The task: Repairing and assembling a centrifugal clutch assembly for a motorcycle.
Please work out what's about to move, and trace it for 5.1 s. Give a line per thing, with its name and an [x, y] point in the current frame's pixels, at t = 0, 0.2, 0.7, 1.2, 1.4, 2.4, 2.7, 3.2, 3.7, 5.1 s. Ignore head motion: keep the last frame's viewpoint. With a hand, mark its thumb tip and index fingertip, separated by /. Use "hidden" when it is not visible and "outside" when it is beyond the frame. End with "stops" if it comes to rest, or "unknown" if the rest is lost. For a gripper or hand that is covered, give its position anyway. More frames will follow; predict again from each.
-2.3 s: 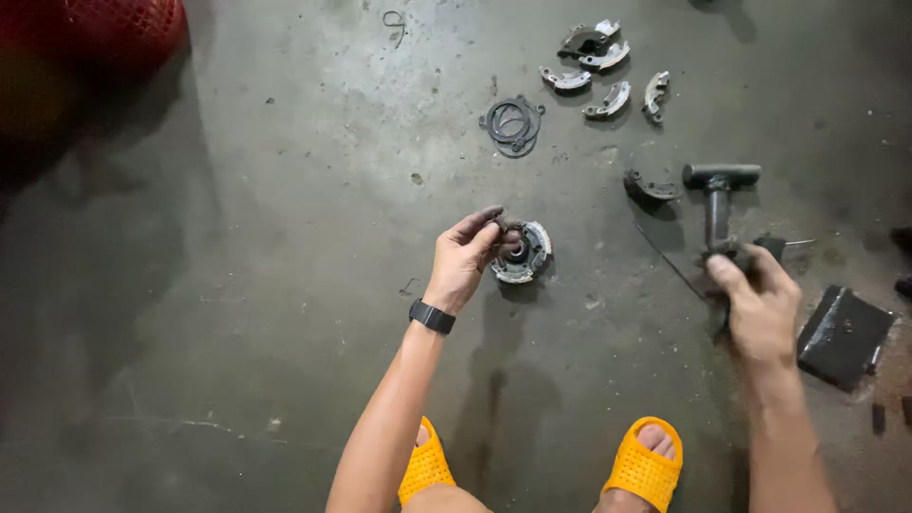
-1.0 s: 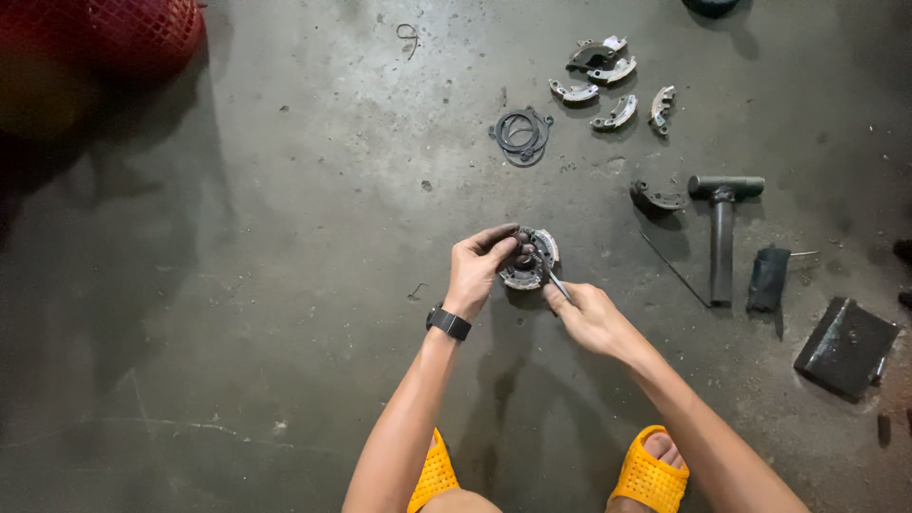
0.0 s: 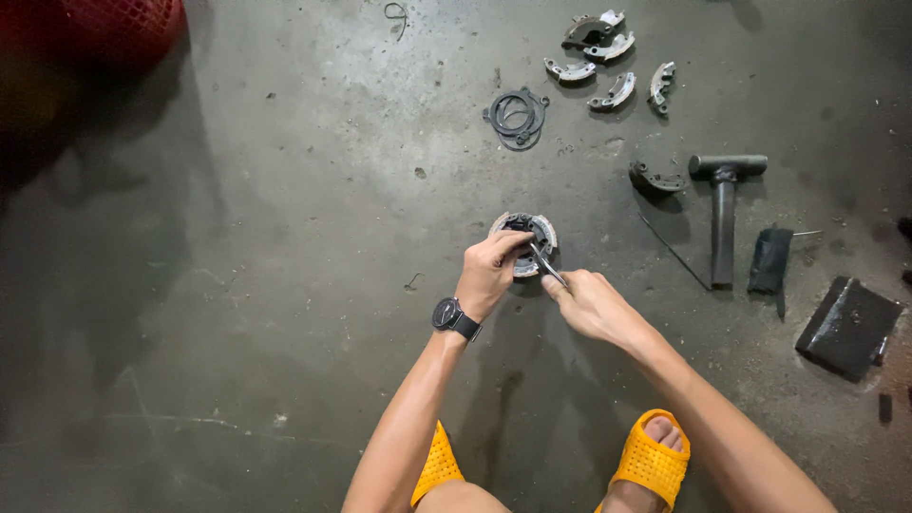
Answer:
metal pliers: [550, 268] [549, 268] [551, 273] [553, 271] [551, 273] [550, 282] [548, 283] [548, 284] [548, 283] [570, 267]
small coil spring: hidden hidden hidden hidden hidden [522, 240] [526, 243] hidden hidden [546, 284]
left hand: [515, 249]/[527, 233] [518, 249]/[529, 234] [524, 250]/[534, 234] [526, 247]/[536, 232] [527, 241]/[533, 224] [507, 241]/[515, 229] [519, 252]/[523, 241] [522, 263]/[528, 249] [523, 265]/[530, 251] [535, 286]/[539, 282]
right hand: [546, 279]/[563, 296] [546, 279]/[564, 299] [538, 293]/[559, 309] [541, 289]/[555, 308] [541, 284]/[549, 303] [544, 293]/[556, 317] [544, 294]/[557, 316] [546, 295]/[565, 316] [539, 298]/[562, 323] [553, 291]/[548, 277]

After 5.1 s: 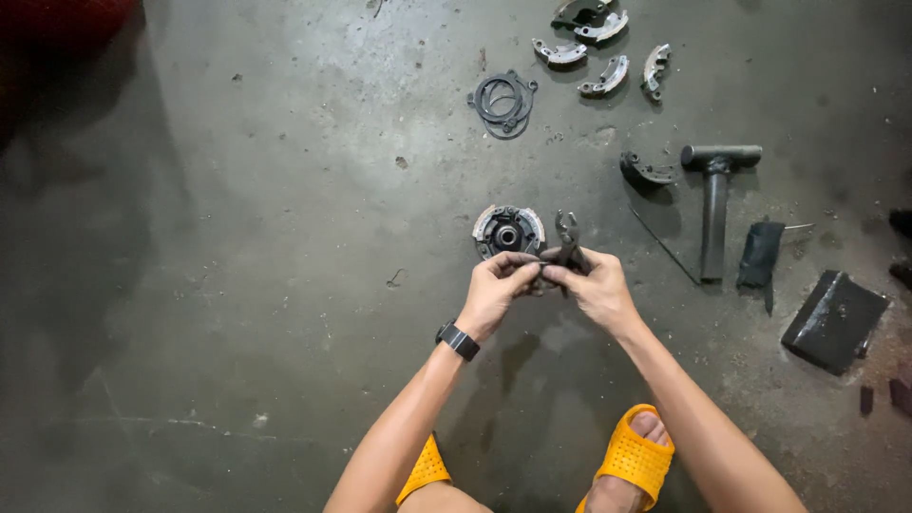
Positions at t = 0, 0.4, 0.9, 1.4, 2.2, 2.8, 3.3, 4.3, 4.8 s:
round centrifugal clutch assembly: [509, 237] [509, 237] [509, 237] [509, 237] [507, 237] [512, 240] [515, 240] [525, 253] [524, 248]
metal pliers: [569, 247] [569, 234] [553, 240] [590, 240] [577, 224] [561, 218] [564, 197] [509, 244] [500, 235]
small coil spring: [543, 264] [542, 265] [538, 261] [521, 265] hidden hidden hidden hidden hidden
left hand: [531, 266]/[536, 261] [531, 280]/[531, 266] [528, 271]/[531, 255] [521, 275]/[517, 265] [522, 270]/[522, 260] [529, 278]/[530, 262] [529, 284]/[533, 263] [541, 292]/[501, 232] [539, 289]/[504, 230]
right hand: [550, 271]/[545, 257] [554, 267]/[549, 251] [551, 275]/[546, 264] [589, 264]/[591, 261] [578, 236]/[577, 226] [553, 240]/[556, 237] [559, 218]/[559, 219] [533, 256]/[534, 257] [525, 253]/[531, 257]

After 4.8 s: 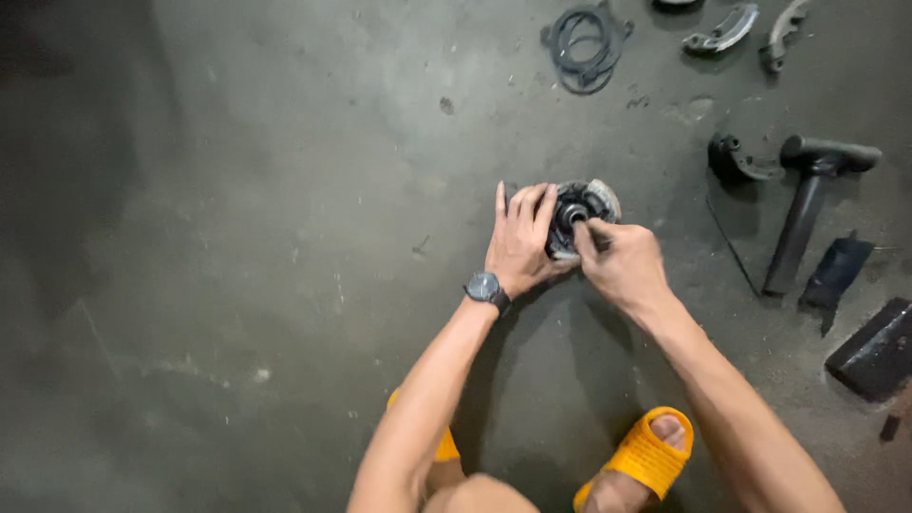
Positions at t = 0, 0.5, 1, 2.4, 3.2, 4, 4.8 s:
round centrifugal clutch assembly: [579, 218] [582, 222] [576, 233] [576, 255] stops
metal pliers: [596, 237] [620, 260] [671, 298] [695, 307] stops
thin metal rod: [732, 247] [732, 247] [732, 247] [598, 263] [577, 277] [568, 272] [568, 278]
left hand: [576, 259]/[550, 185] [577, 266]/[553, 189] [556, 278]/[556, 194] [558, 272]/[539, 227] [552, 267]/[542, 214] [550, 264]/[550, 214] [552, 266]/[556, 216]
right hand: [581, 228]/[586, 232] [575, 226]/[581, 231] [659, 272]/[683, 276] [615, 271]/[624, 268] [598, 288]/[601, 281] [578, 297]/[580, 299] [573, 297]/[574, 299]

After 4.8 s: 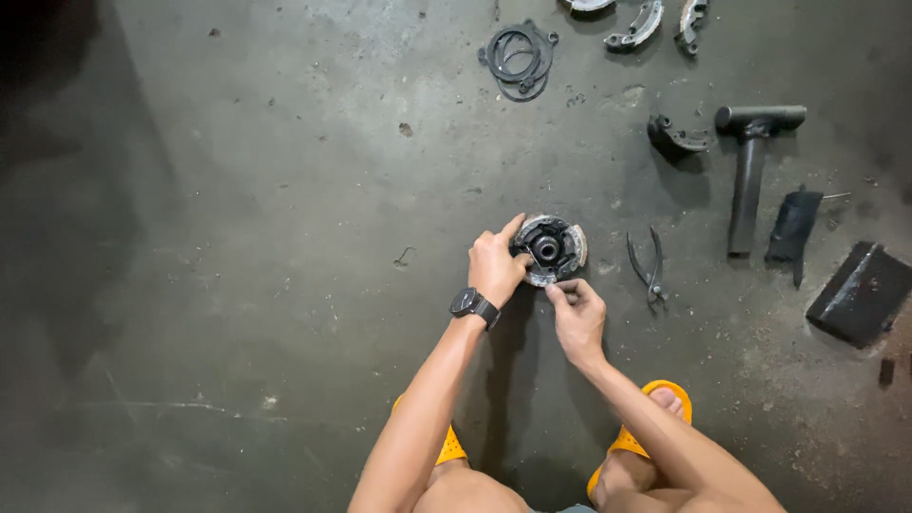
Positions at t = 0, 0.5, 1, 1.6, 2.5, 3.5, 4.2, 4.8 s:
round centrifugal clutch assembly: [549, 249] [544, 247] [542, 248] [531, 242] [529, 220] [527, 216] [536, 203] [536, 203]
metal pliers: [650, 272] [650, 272] [650, 272] [650, 272] [650, 272] [650, 272] [730, 274] [586, 239]
thin metal rod: [542, 268] [534, 264] [542, 263] [622, 193] [569, 222] [556, 219] [678, 199] [678, 199]
left hand: [526, 260]/[521, 213] [521, 256]/[515, 214] [520, 254]/[516, 216] [511, 230]/[501, 205] [545, 254]/[528, 204] [535, 214]/[532, 200] [502, 177]/[505, 155] [521, 189]/[524, 170]
right hand: [552, 287]/[554, 290] [546, 284]/[546, 290] [554, 269]/[561, 267] [641, 215]/[653, 208] [578, 228]/[585, 226] [577, 226]/[577, 218] [717, 274]/[735, 254] [570, 243]/[554, 243]

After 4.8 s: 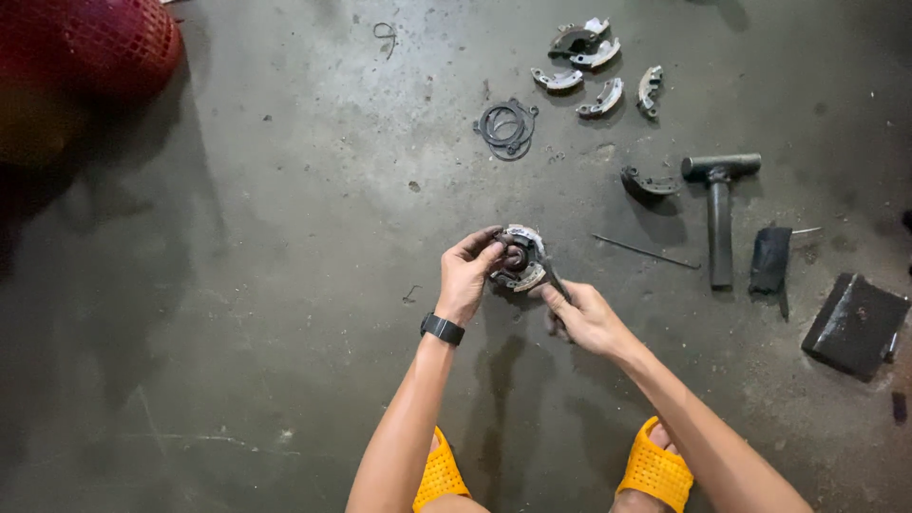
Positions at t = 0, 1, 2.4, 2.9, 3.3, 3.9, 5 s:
metal pliers: [556, 285] [539, 282] [537, 278] [533, 277] [547, 280] [532, 277] [533, 284]
small coil spring: [506, 239] hidden hidden hidden [485, 245] [503, 240] hidden
left hand: [497, 245]/[501, 230] [506, 258]/[512, 243] [509, 257]/[516, 244] [505, 249]/[510, 232] [488, 251]/[483, 237] [491, 243]/[495, 230] [507, 265]/[512, 251]
right hand: [546, 292]/[535, 295] [536, 295]/[545, 301] [531, 297]/[538, 313] [531, 291]/[537, 310] [537, 287]/[537, 307] [528, 288]/[536, 305] [530, 295]/[546, 309]

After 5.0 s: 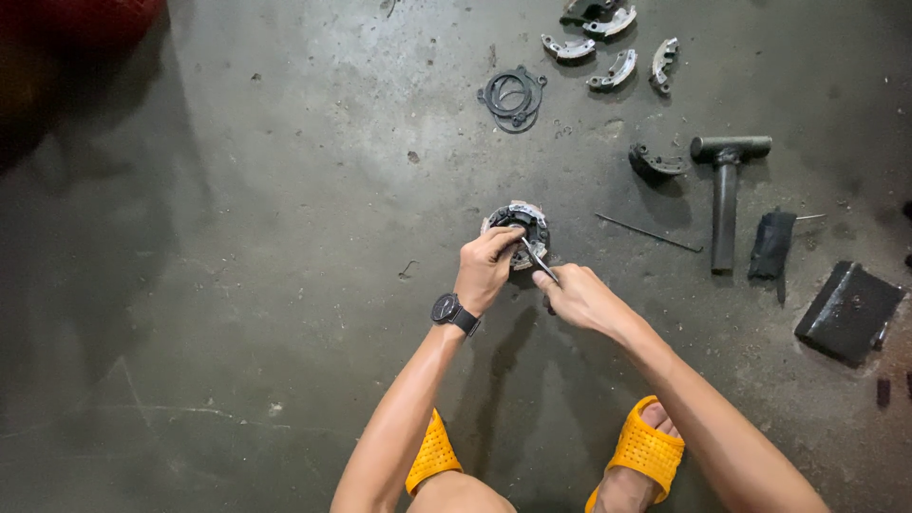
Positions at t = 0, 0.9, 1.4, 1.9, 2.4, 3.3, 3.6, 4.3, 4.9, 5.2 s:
round centrifugal clutch assembly: [517, 235] [517, 235] [517, 235] [517, 235] [517, 235] [514, 240] [515, 244] [519, 242] [538, 258] [540, 251]
metal pliers: [542, 264] [539, 263] [546, 267] [557, 225] [554, 220] [590, 244] [574, 239] [541, 243] [637, 305] [637, 305]
thin metal rod: [647, 232] [647, 232] [647, 232] [647, 232] [647, 232] [647, 232] [647, 232] [647, 232] [629, 237] [634, 242]
small coil spring: hidden hidden hidden [536, 245] [480, 262] hidden hidden hidden hidden hidden
left hand: [515, 244]/[520, 229] [509, 245]/[522, 229] [514, 240]/[518, 228] [531, 252]/[526, 240] [476, 267]/[474, 264] [520, 271]/[523, 258] [520, 272]/[528, 258] [512, 262]/[508, 238] [554, 291]/[547, 217] [512, 279]/[505, 217]
right hand: [536, 275]/[551, 290] [530, 284]/[538, 293] [543, 281]/[548, 298] [549, 249]/[544, 240] [552, 232]/[550, 227] [577, 243]/[580, 236] [561, 235]/[563, 230] [532, 252]/[534, 242] [629, 262]/[654, 243] [641, 248]/[653, 238]

